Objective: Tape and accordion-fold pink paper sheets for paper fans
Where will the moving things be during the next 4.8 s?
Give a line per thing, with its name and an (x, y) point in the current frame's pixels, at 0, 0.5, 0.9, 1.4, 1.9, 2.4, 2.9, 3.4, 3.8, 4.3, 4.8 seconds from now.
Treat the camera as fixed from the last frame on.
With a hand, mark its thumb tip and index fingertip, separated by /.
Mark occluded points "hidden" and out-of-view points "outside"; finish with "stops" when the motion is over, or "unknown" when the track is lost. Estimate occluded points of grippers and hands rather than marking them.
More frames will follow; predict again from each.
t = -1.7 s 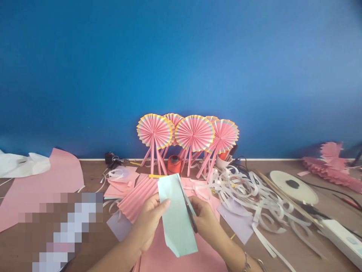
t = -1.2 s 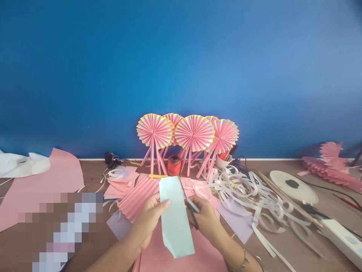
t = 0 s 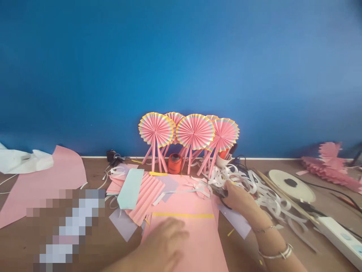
long light blue paper strip: (182, 192) (185, 192) (185, 192) (178, 210) (176, 215) (176, 215) (175, 215) (176, 214) (176, 215) (182, 219) (181, 221)
left hand: (181, 248)/(189, 237) (166, 191)/(168, 192) (166, 192)/(169, 193) (154, 210)/(156, 214) (153, 212)/(155, 215) (151, 213)/(154, 215) (150, 214)/(155, 216) (149, 214)/(155, 217) (147, 216)/(159, 210) (169, 242)/(182, 221) (163, 242)/(177, 222)
right hand: (225, 197)/(225, 193) (220, 190)/(222, 194) (206, 190)/(206, 194) (203, 205)/(207, 214) (203, 216)/(204, 223) (204, 216)/(205, 223) (204, 215)/(205, 222) (205, 217)/(204, 223) (206, 215)/(204, 218) (208, 217)/(195, 214) (215, 219)/(209, 223)

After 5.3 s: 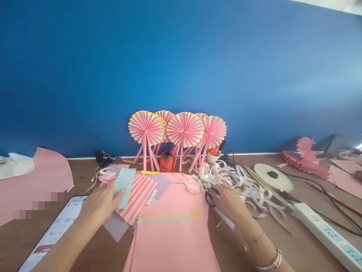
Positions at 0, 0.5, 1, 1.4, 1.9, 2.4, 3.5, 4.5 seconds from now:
light blue paper sheet: (124, 187) (131, 180) (147, 182) (152, 186) stops
black-handled scissors: (210, 194) (213, 192) (213, 183) (215, 186) (214, 188) (208, 183) (218, 189) (218, 189)
short light blue paper strip: hidden hidden hidden hidden hidden hidden (206, 193) (186, 197)
left hand: (120, 188)/(117, 182) (128, 184)/(127, 185) (144, 187)/(141, 175) (188, 194)/(196, 193) (186, 195)/(195, 196) (191, 256)/(194, 245) (185, 249)/(190, 247) (180, 195)/(180, 200)
right hand: (218, 194)/(214, 194) (225, 200)/(214, 191) (217, 189)/(213, 180) (220, 192)/(215, 182) (222, 193)/(218, 192) (211, 187)/(211, 194) (214, 197)/(216, 201) (190, 192)/(194, 201)

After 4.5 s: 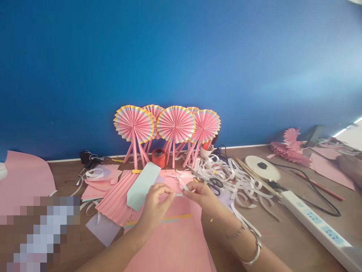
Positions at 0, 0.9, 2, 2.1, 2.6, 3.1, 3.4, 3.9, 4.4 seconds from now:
short light blue paper strip: (179, 194) (183, 218) (183, 220) (183, 220) (183, 221) (185, 220) (185, 220) hidden hidden
pink paper sheet with yellow trim: (165, 246) (165, 246) (165, 246) (165, 246) (165, 246) (165, 246) (165, 246) (167, 238) (167, 237)
left hand: (172, 193)/(173, 198) (170, 232)/(176, 240) (167, 240)/(181, 223) (166, 243)/(181, 223) (168, 243)/(181, 222) (167, 244)/(180, 222) (167, 240)/(181, 222) (169, 212)/(170, 218) (168, 210)/(169, 217)
right hand: (183, 189)/(187, 197) (191, 213)/(195, 221) (191, 215)/(193, 222) (192, 216)/(193, 223) (194, 215)/(195, 221) (198, 215)/(200, 220) (195, 215)/(200, 220) (192, 208)/(188, 210) (197, 193)/(198, 202)

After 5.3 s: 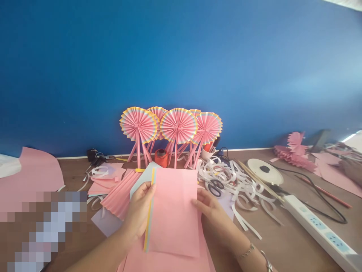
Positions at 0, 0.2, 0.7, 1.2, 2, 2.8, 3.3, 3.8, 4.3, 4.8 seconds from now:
pink paper sheet with yellow trim: (173, 212) (186, 220) (175, 226) (174, 235) stops
white double-sided tape strip: hidden hidden hidden (217, 177) (227, 157) (175, 178) (165, 191) (171, 203) (172, 206) (173, 206)
left hand: (160, 184)/(160, 190) (151, 192)/(148, 182) (170, 248)/(181, 228) (167, 249)/(182, 227) (168, 260)/(182, 234) (162, 197)/(168, 184) (145, 187)/(145, 192) (143, 202)/(145, 206) stops
right hand: (195, 197)/(189, 192) (197, 197)/(192, 199) (186, 195)/(176, 192) (222, 182)/(217, 186) (232, 162)/(228, 166) (177, 196)/(174, 201) (188, 191)/(187, 196) (204, 202)/(195, 204) (207, 205)/(200, 209) (209, 206)/(201, 210)

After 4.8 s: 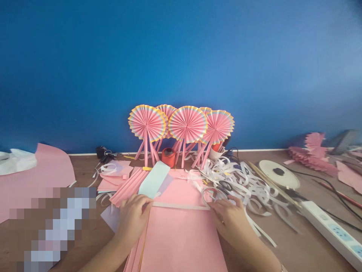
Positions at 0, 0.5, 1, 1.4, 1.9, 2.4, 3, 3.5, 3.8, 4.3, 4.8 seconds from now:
white double-sided tape strip: (180, 206) (181, 204) (185, 201) (189, 206) (211, 227) (181, 191) (180, 204) (180, 209) stops
left hand: (151, 203)/(153, 207) (151, 203)/(152, 205) (147, 203)/(152, 205) (140, 207)/(148, 206) (150, 190)/(152, 196) (147, 186)/(149, 191) (147, 199)/(147, 186) (148, 206)/(151, 195) (148, 206)/(152, 195) stops
right hand: (218, 209)/(210, 213) (219, 205)/(208, 206) (222, 200)/(213, 200) (230, 194)/(225, 193) (223, 189)/(201, 183) (211, 195)/(210, 203) (207, 203)/(209, 212) (207, 206)/(207, 192) (206, 205)/(206, 197) stops

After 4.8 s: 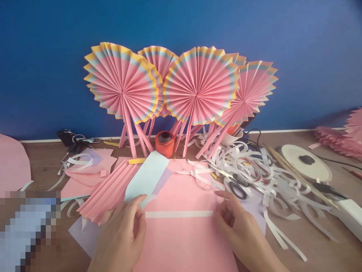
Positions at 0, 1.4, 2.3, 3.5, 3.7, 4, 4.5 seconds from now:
light blue paper sheet: (147, 178) (147, 178) (157, 193) (150, 189) stops
pink paper sheet with yellow trim: (182, 246) (182, 246) (182, 246) (178, 225) (178, 225) (189, 237) (196, 233)
white double-sided tape strip: (179, 214) (181, 216) (169, 216) (177, 195) (180, 194) (172, 210) (173, 200)
left hand: (139, 214)/(145, 200) (121, 214)/(136, 198) (121, 198)/(132, 182) (146, 201)/(146, 206) (148, 199)/(144, 210) (167, 214)/(150, 233) (161, 214)/(153, 220)
right hand: (218, 213)/(214, 198) (229, 208)/(224, 197) (194, 224)/(184, 202) (209, 195)/(215, 207) (228, 174)/(227, 187) (176, 213)/(173, 222) (187, 203)/(178, 200)

